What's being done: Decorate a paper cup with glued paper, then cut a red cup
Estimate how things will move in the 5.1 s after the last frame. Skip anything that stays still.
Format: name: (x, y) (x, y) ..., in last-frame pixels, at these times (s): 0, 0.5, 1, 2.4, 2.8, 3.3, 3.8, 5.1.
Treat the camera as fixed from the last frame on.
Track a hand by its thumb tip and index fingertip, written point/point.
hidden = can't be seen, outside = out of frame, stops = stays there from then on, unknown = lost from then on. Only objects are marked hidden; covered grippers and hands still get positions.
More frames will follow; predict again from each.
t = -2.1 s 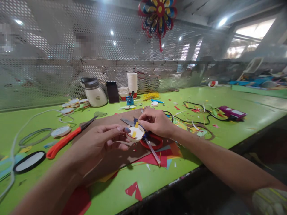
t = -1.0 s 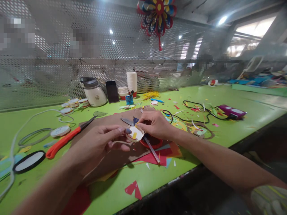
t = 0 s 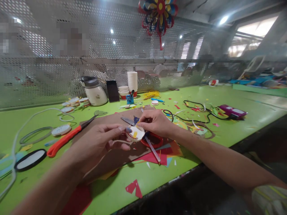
small yellow paper strip: (137, 126) (137, 126) (137, 127) (138, 126) (138, 126) (139, 127) (138, 126) (133, 122)
left hand: (130, 130)/(135, 133) (130, 130)/(135, 133) (129, 131)/(132, 134) (129, 130)/(134, 134) (129, 130)/(135, 135) (130, 130)/(135, 134) (128, 130)/(132, 135) (121, 127)/(126, 133)
right hand: (138, 124)/(140, 126) (139, 125)/(141, 128) (139, 126)/(142, 129) (140, 127)/(138, 127) (140, 128)/(138, 131) (141, 131)/(140, 133) (144, 125)/(141, 127) (130, 125)/(135, 129)

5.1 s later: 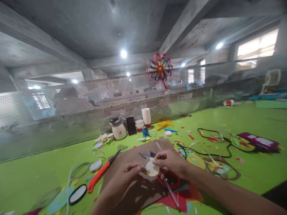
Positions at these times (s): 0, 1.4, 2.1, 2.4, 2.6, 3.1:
left hand: (145, 166)/(149, 171) (146, 164)/(147, 170) (144, 163)/(149, 170) (142, 162)/(149, 163) (142, 161)/(147, 162) (143, 162)/(148, 166)
right hand: (151, 163)/(155, 165) (152, 163)/(154, 166) (151, 162)/(150, 164) (141, 161)/(140, 160) (140, 162)/(137, 162) (144, 162)/(139, 163)

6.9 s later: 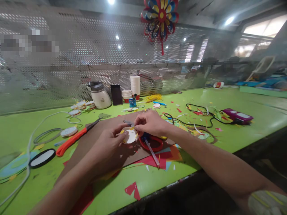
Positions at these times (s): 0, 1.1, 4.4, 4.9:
white paper cup base with yellow strips: (130, 136) (126, 136) hidden (118, 135)
left hand: (134, 132)/(135, 125) (126, 128)/(132, 129) unknown

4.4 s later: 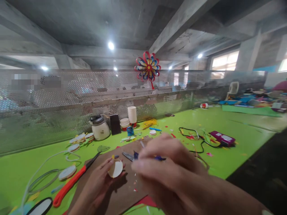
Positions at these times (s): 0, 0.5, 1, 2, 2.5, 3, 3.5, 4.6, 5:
white paper cup base with yellow strips: hidden (122, 173) (125, 175) (125, 176) (125, 171) (129, 174) (134, 178) (134, 176) (126, 167)
small yellow paper strip: hidden hidden hidden (127, 162) (132, 160) (135, 156) (136, 158) hidden hidden

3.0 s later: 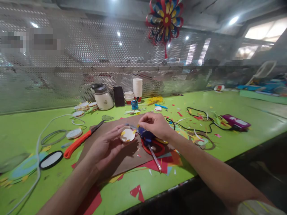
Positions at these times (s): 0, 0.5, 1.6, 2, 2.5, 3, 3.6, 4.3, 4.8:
white paper cup base with yellow strips: (131, 142) (136, 146) (136, 145) (128, 136) (112, 125) (121, 131) (127, 138) stops
blue hot glue gun: (146, 136) (146, 136) (146, 136) (146, 136) (142, 136) (149, 112) (146, 124) (145, 126) (146, 127)
right hand: (140, 125)/(140, 126) (139, 126)/(139, 126) (136, 132)/(137, 132) (144, 124)/(141, 125) (154, 139)/(149, 136) (155, 126)/(151, 128) (154, 136)/(151, 139) stops

